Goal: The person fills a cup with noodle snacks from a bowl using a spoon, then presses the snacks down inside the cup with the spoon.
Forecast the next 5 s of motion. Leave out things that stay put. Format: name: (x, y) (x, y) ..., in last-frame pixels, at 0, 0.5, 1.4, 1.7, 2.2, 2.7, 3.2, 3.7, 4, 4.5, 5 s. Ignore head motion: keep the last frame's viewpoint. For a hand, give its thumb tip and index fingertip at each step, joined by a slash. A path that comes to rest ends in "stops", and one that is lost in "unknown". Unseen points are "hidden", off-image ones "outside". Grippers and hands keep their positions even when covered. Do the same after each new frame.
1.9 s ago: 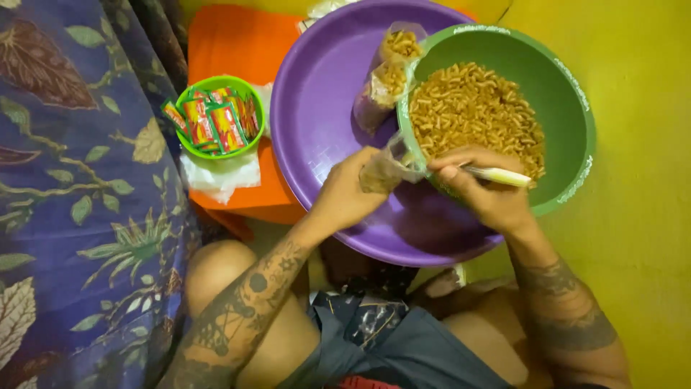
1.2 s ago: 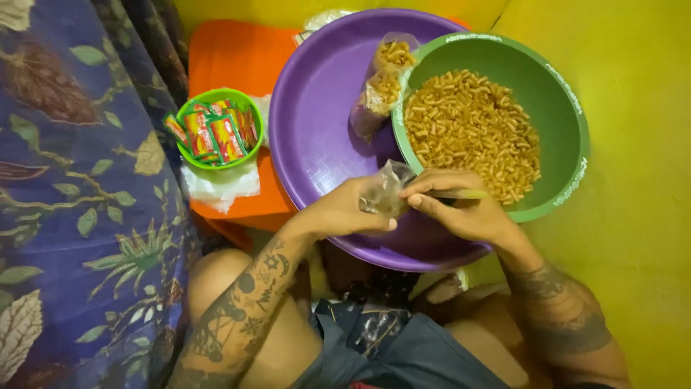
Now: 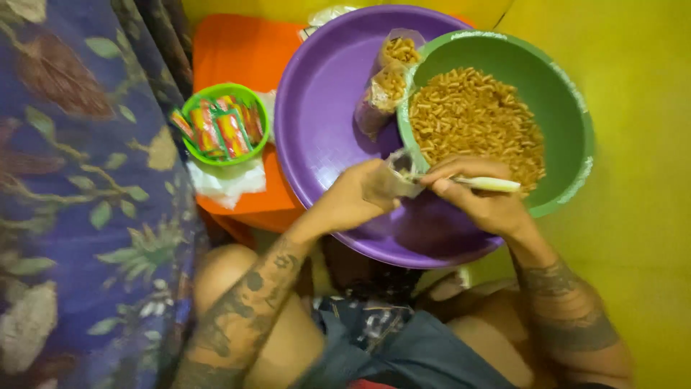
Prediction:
small clear plastic snack bag: (393, 178) (390, 180) (391, 185) (390, 188) (388, 195) (392, 186) (388, 178) (391, 183) (391, 190) stops
metal spoon: (453, 180) (440, 186) (436, 192) (444, 193) (433, 204) (446, 192) (445, 188) (458, 178) (442, 190) (455, 186) (460, 185)
left hand: (400, 206)/(400, 184) (397, 207)/(397, 182) (393, 212)/(395, 186) (397, 211)/(397, 184) (390, 222)/(393, 196) (396, 213)/(395, 188) (389, 205)/(388, 179) (387, 215)/(394, 190) stops
right hand: (435, 185)/(427, 182) (423, 189)/(415, 187) (414, 196)/(407, 194) (418, 194)/(411, 192) (408, 208)/(399, 208) (418, 194)/(410, 194) (422, 189)/(412, 187) (435, 180)/(426, 182) (419, 194)/(412, 194) (430, 189)/(421, 187) (434, 186)/(423, 185)

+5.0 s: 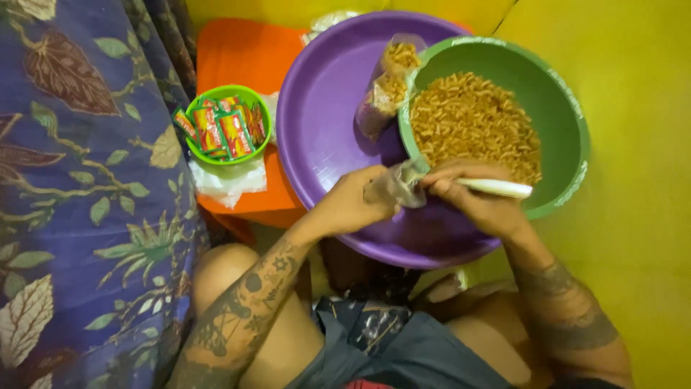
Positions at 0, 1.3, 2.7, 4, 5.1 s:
left hand: (392, 212)/(396, 187) (391, 209)/(395, 184) (390, 205)/(390, 180) (394, 208)/(398, 182) (394, 202)/(395, 173)

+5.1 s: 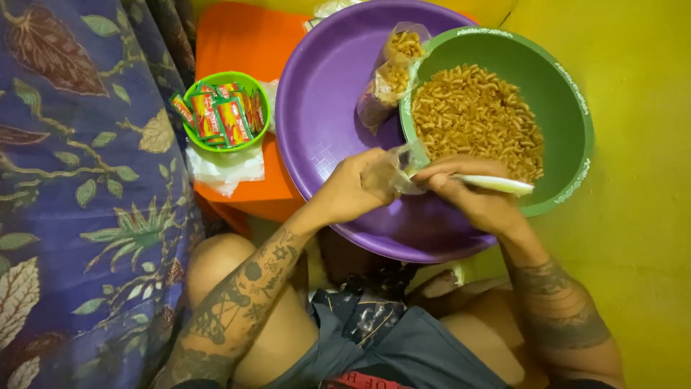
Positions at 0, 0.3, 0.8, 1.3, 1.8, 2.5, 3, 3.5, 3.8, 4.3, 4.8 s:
small clear plastic snack bag: (393, 172) (394, 171) (394, 171) (398, 176) (396, 179) (389, 184) (388, 184) (385, 186) (391, 183) (389, 183) (379, 166)
metal spoon: (460, 177) (465, 176) (467, 177) (474, 179) (470, 184) (443, 188) (440, 194) (432, 199) (471, 184) (472, 188) (476, 175)
right hand: (433, 178)/(421, 176) (435, 175)/(425, 173) (437, 175)/(425, 173) (443, 178)/(433, 175) (438, 182)/(426, 180) (412, 191)/(401, 188) (409, 196)/(399, 192) (402, 198)/(392, 197) (439, 179)/(427, 178) (435, 184)/(424, 181) (466, 175)/(435, 164)

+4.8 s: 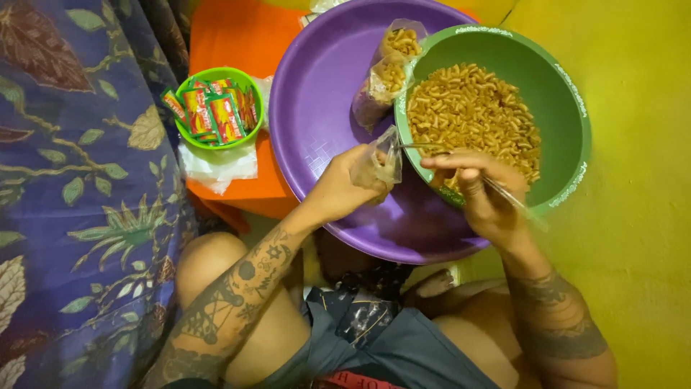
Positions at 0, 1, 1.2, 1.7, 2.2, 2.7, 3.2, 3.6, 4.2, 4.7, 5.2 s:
small clear plastic snack bag: (377, 163) (388, 163) (386, 159) (382, 153) (381, 153) (389, 171) (391, 183) (390, 184) (391, 180) (390, 175) (397, 173)
metal spoon: (475, 173) (497, 158) (510, 132) (497, 132) (507, 126) (497, 131) (448, 179) (442, 186) (451, 185) (457, 183) (473, 175)
left hand: (388, 194)/(391, 168) (390, 203)/(384, 170) (375, 189)/(379, 158) (382, 185)/(376, 151) (382, 189)/(368, 145) (372, 204)/(371, 158) (386, 216)/(388, 165) (391, 210)/(395, 165) (383, 204)/(390, 161) (385, 202)/(393, 159) (386, 198)/(396, 154)
right hand: (465, 173)/(434, 161) (479, 142)/(463, 124) (489, 130)/(480, 120) (479, 139)/(472, 134) (494, 123)/(483, 126) (482, 132)/(468, 131) (419, 180)/(409, 173) (412, 186)/(402, 177) (423, 183)/(412, 176) (422, 177)/(410, 169) (436, 168)/(426, 162)

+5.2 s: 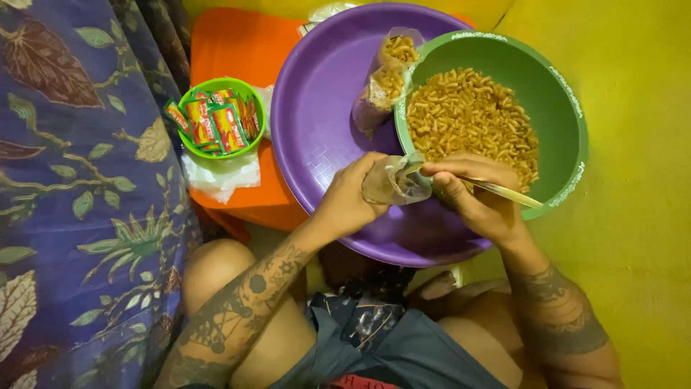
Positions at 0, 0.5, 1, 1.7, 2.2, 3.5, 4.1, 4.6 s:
small clear plastic snack bag: (395, 180) (392, 185) (389, 185) (392, 186) (391, 189) stops
metal spoon: (469, 180) (452, 193) (444, 192) (465, 192) (450, 192) (447, 191) (441, 198) (437, 197)
left hand: (386, 205)/(394, 162) (388, 209)/(395, 169) (388, 209)/(391, 169) (397, 209)/(400, 171) (395, 213)/(401, 180) (386, 212)/(393, 178) (384, 213)/(394, 180) (386, 214)/(399, 182)
right hand: (432, 174)/(423, 169) (421, 185)/(409, 181) (414, 188)/(403, 185) (429, 187)/(417, 184) (417, 187)/(407, 185) (416, 187)/(405, 184) (411, 195)/(397, 193) (407, 196)/(395, 193)

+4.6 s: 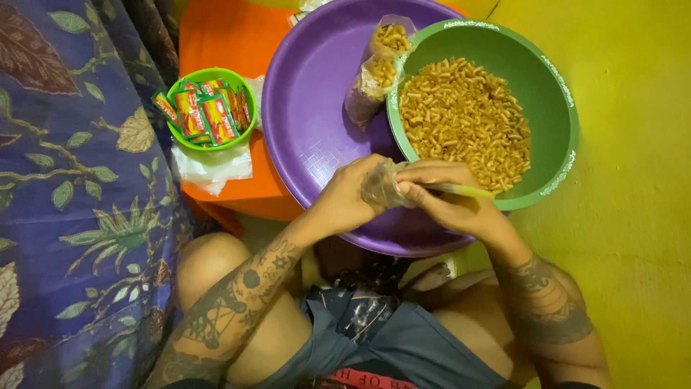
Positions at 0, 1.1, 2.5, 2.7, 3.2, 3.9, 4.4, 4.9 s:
metal spoon: (432, 187) (440, 185) (428, 192) (431, 188) (452, 180) (437, 181) (426, 188) (431, 186)
right hand: (402, 187)/(390, 183) (407, 183)/(398, 177) (400, 193)/(392, 188) (400, 187)/(390, 184) (416, 174)/(404, 173) (404, 178)/(393, 176) (397, 188)/(386, 183) (402, 187)/(392, 187)

